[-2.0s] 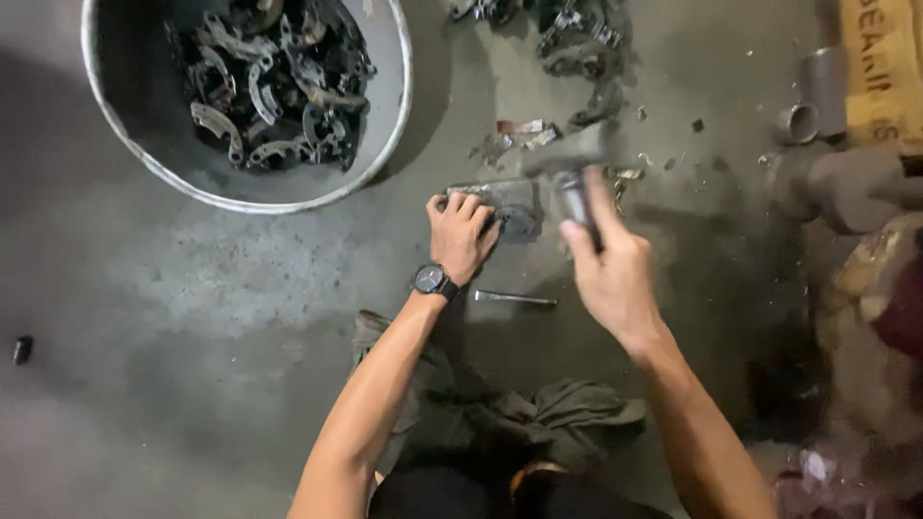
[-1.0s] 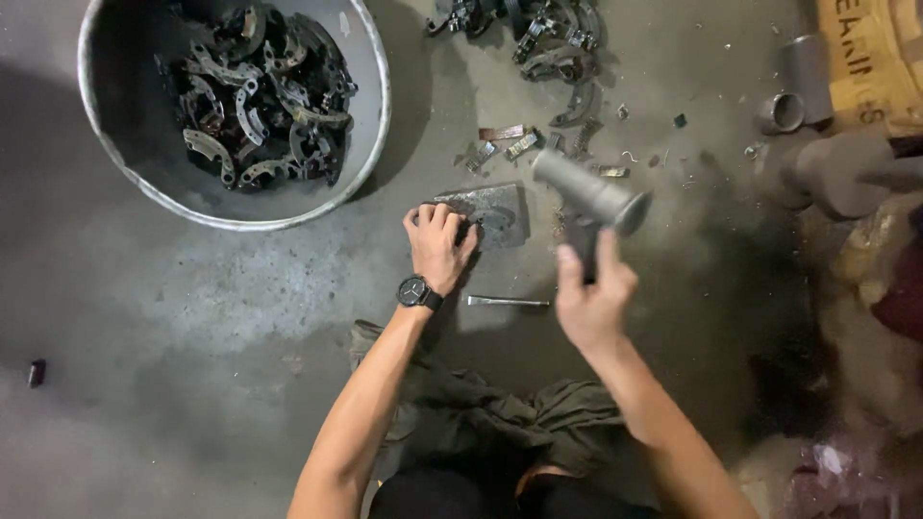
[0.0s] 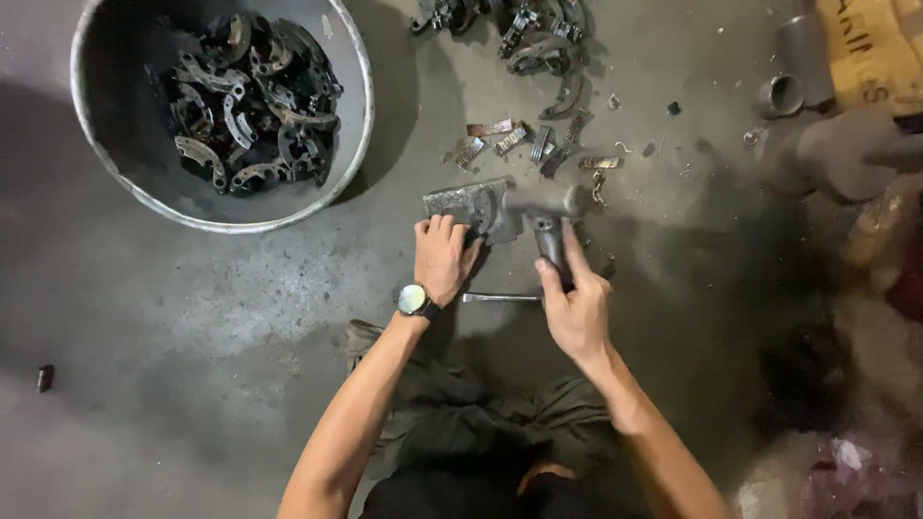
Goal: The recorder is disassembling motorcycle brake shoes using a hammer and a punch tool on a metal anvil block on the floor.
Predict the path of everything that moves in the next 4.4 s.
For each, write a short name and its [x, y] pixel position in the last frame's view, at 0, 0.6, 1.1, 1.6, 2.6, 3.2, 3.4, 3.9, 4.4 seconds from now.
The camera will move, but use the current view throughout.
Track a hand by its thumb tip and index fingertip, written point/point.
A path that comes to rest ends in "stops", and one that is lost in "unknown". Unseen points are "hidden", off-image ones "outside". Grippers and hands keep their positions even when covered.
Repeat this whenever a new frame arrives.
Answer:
steel hammer: [547, 223] [562, 221] [533, 214] [503, 223] [511, 237] [689, 243] [685, 254] [679, 274] [679, 274]
curved brake shoe: [483, 211] [477, 206] [475, 212] [471, 215] [469, 230] [489, 244] [493, 249] [525, 260] [535, 272]
left hand: [478, 243]/[469, 228] [476, 240]/[464, 230] [475, 243]/[462, 235] [472, 250]/[460, 241] [472, 243]/[457, 238] [478, 260]/[476, 254] [478, 269]/[479, 262] [503, 303]/[496, 275] [510, 303]/[502, 280]
right hand: [543, 263]/[566, 220] [543, 245]/[552, 235] [525, 242]/[526, 236] [504, 238]/[516, 205] [509, 266]/[521, 227] [670, 265]/[699, 251] [672, 266]/[691, 257] [558, 279]/[548, 262] [560, 281]/[552, 267]

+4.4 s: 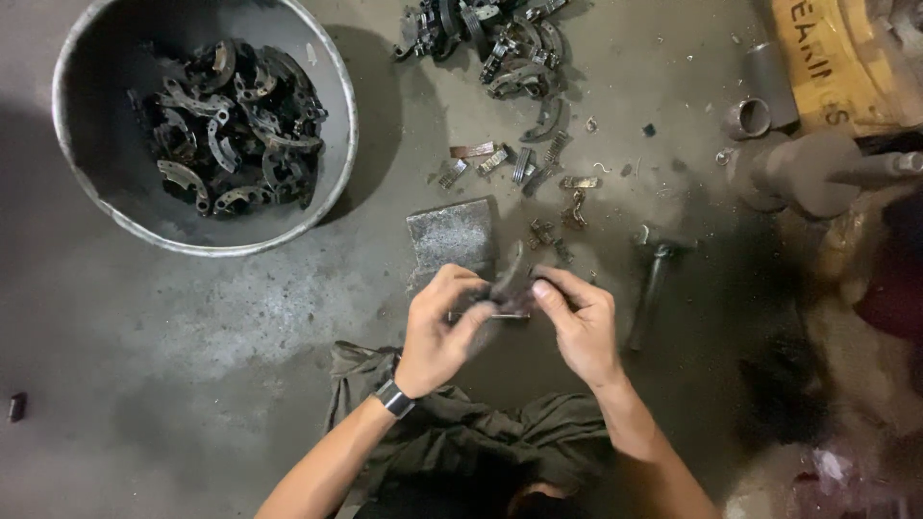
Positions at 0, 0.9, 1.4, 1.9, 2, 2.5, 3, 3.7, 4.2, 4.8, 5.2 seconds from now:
steel hammer: [658, 271] [658, 271] [658, 271] [658, 271] [658, 271] [651, 268] [660, 269] [613, 268] stops
thin steel punch: [500, 316] [500, 316] [500, 316] [500, 316] [504, 325] [513, 203] [551, 210] [552, 225] [560, 229] stops
curved brake shoe: [508, 277] [519, 284] [532, 238] [519, 249] [516, 250] [524, 250] stops
metal anvil block: [451, 236] [451, 236] [483, 246] [479, 233] stops
left hand: [491, 310]/[482, 288] [479, 287]/[480, 282] [432, 287]/[443, 217] [468, 326]/[477, 310] [473, 330]/[477, 321] [494, 199]/[496, 184] [525, 218]/[532, 207] [529, 232]/[526, 223] [532, 235]/[537, 226] [525, 235]/[532, 224] [525, 236]/[529, 226]
right hand: [540, 287]/[532, 274] [521, 300]/[524, 271] [502, 254]/[510, 244] [498, 252]/[497, 245] [498, 252]/[497, 243] [634, 265]/[649, 257] [637, 271]/[638, 270] [596, 281]/[597, 280] [596, 282]/[597, 279] [599, 281]/[600, 274] [595, 282]/[594, 278]

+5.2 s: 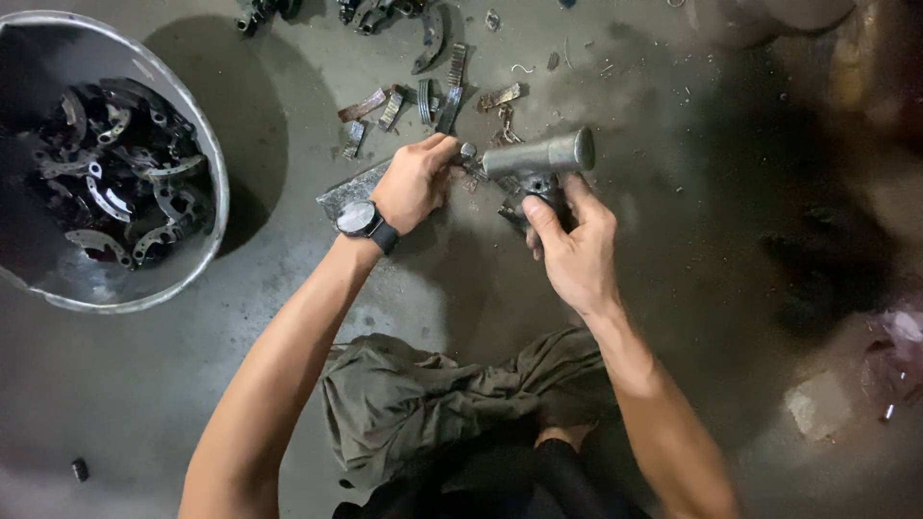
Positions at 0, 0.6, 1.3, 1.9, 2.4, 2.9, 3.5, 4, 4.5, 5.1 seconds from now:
steel hammer: [538, 179] [531, 162] [540, 151] [525, 169] [524, 165] [503, 123] [546, 158] [552, 213] stops
thin steel punch: [464, 159] [464, 162] [470, 156] [454, 141] [454, 143] [454, 146] [451, 153] [470, 171] [472, 176] [479, 181]
left hand: [451, 172]/[448, 160] [452, 173]/[464, 156] [442, 179]/[463, 154] [445, 165]/[452, 143] [448, 166]/[452, 144] [448, 170]/[456, 147] [441, 170]/[443, 152] [451, 195]/[458, 177] [448, 197]/[467, 174] [452, 200]/[474, 175]
right hand: [528, 202]/[531, 195] [521, 188]/[525, 176] [535, 166]/[547, 175] [514, 196]/[524, 187] [516, 192]/[521, 183] [492, 161]/[494, 119] [532, 186]/[539, 172] [541, 234]/[543, 230] [534, 233]/[539, 232] [533, 237]/[536, 219]

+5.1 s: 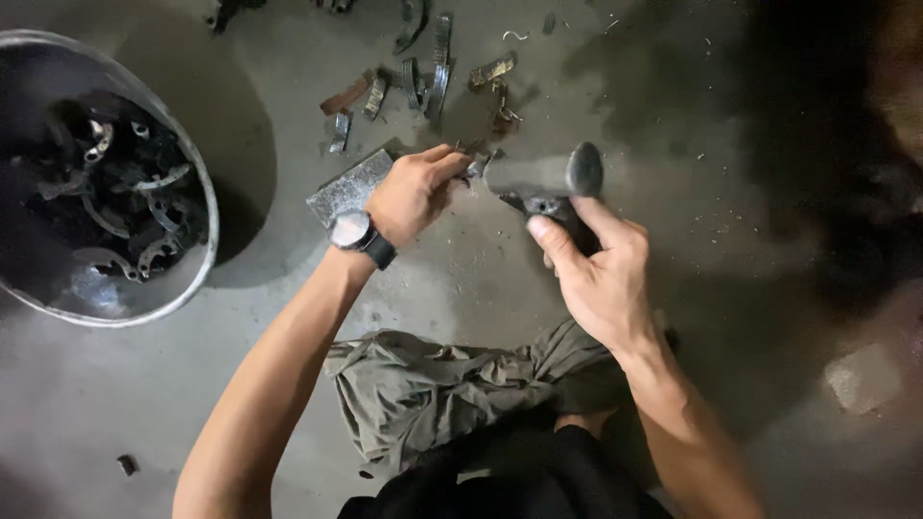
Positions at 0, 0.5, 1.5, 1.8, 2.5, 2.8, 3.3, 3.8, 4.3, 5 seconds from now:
steel hammer: [545, 199] [581, 193] [614, 137] [604, 138] [604, 138] [604, 138] [624, 128] [626, 129] [530, 121] [515, 114]
thin steel punch: [469, 172] [471, 171] [343, 142] [335, 148] [324, 153] [333, 143] [435, 131] [439, 132] [456, 132] [436, 140]
curved brake shoe: [426, 179] [426, 179] [426, 179] [426, 179] [426, 179] [406, 166] hidden hidden hidden hidden
left hand: [451, 185]/[472, 157] [449, 188]/[469, 166] [357, 142]/[344, 142] [346, 151]/[335, 146] [333, 156]/[321, 152] [346, 153]/[335, 149] [433, 152]/[431, 130] [438, 150]/[436, 127] [442, 147]/[454, 122] [438, 153]/[441, 134]
right hand: [533, 227]/[537, 206] [551, 213]/[554, 195] [600, 158]/[625, 113] [406, 144]/[396, 110] [427, 196]/[420, 185] [422, 184]/[413, 148] [608, 153]/[646, 126] [607, 145]/[626, 121] [515, 149]/[524, 114] [507, 143]/[520, 93]

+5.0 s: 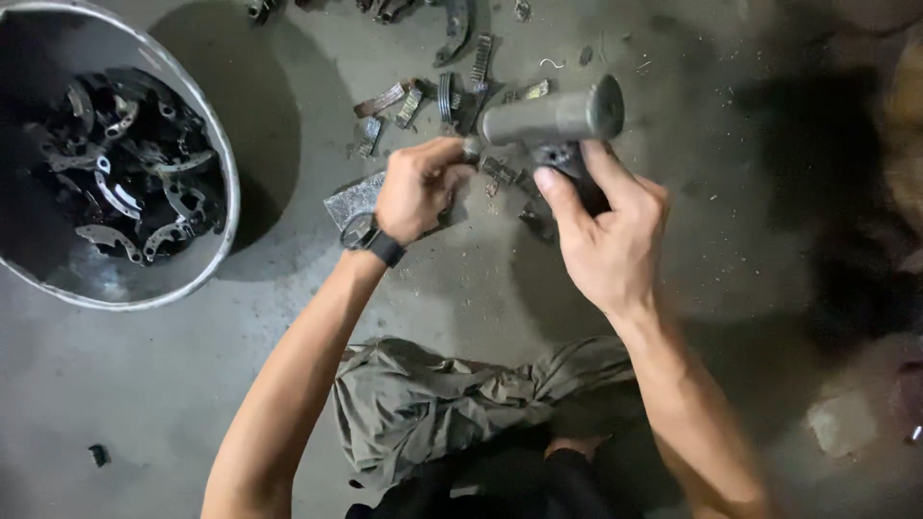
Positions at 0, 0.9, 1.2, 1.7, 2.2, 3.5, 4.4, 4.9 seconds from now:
steel hammer: [557, 144] [555, 180] [531, 166] [546, 160] [550, 178] [549, 192] [550, 216] [532, 218]
thin steel punch: [466, 156] [473, 159] [469, 161] [474, 160] [478, 183] [481, 182] [463, 184] [470, 192]
left hand: [465, 168]/[471, 150] [467, 175]/[470, 154] [468, 178]/[470, 155] [467, 177]/[478, 150] [472, 186]/[478, 172] [463, 195]/[482, 177] [457, 198]/[457, 185] [448, 202]/[473, 185]
right hand: [545, 172]/[563, 124] [545, 208]/[554, 175] [525, 191]/[531, 165] [534, 179]/[541, 152] [542, 202]/[552, 168] [540, 222]/[548, 197] [544, 237]/[557, 201] [524, 229]/[530, 212]

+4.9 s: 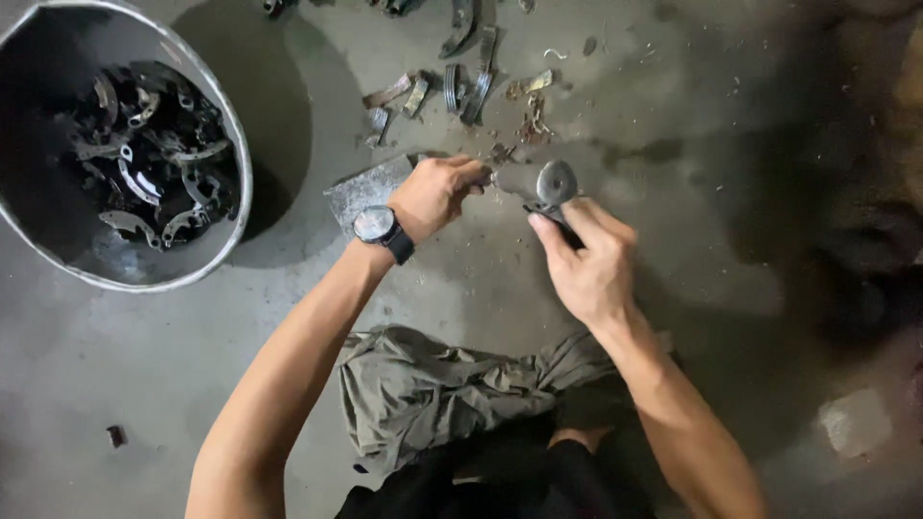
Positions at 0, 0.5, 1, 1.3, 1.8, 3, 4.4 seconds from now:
steel hammer: [545, 202] [550, 181] [438, 132] [465, 138] [487, 133] [474, 133] [444, 93]
thin steel punch: [483, 179] [469, 152] [355, 127] [388, 130] [417, 134] stops
left hand: [461, 189]/[486, 172] [462, 175]/[467, 163] [370, 133]/[363, 120] [393, 140]/[384, 122] [419, 153]/[413, 134] [424, 156]/[422, 135] [421, 148]/[420, 124]
right hand: [537, 213]/[544, 196] [543, 212]/[551, 198] [442, 158]/[439, 114] [466, 162]/[472, 126] [486, 162]/[487, 121] [470, 161]/[468, 127] [444, 124]/[437, 109]

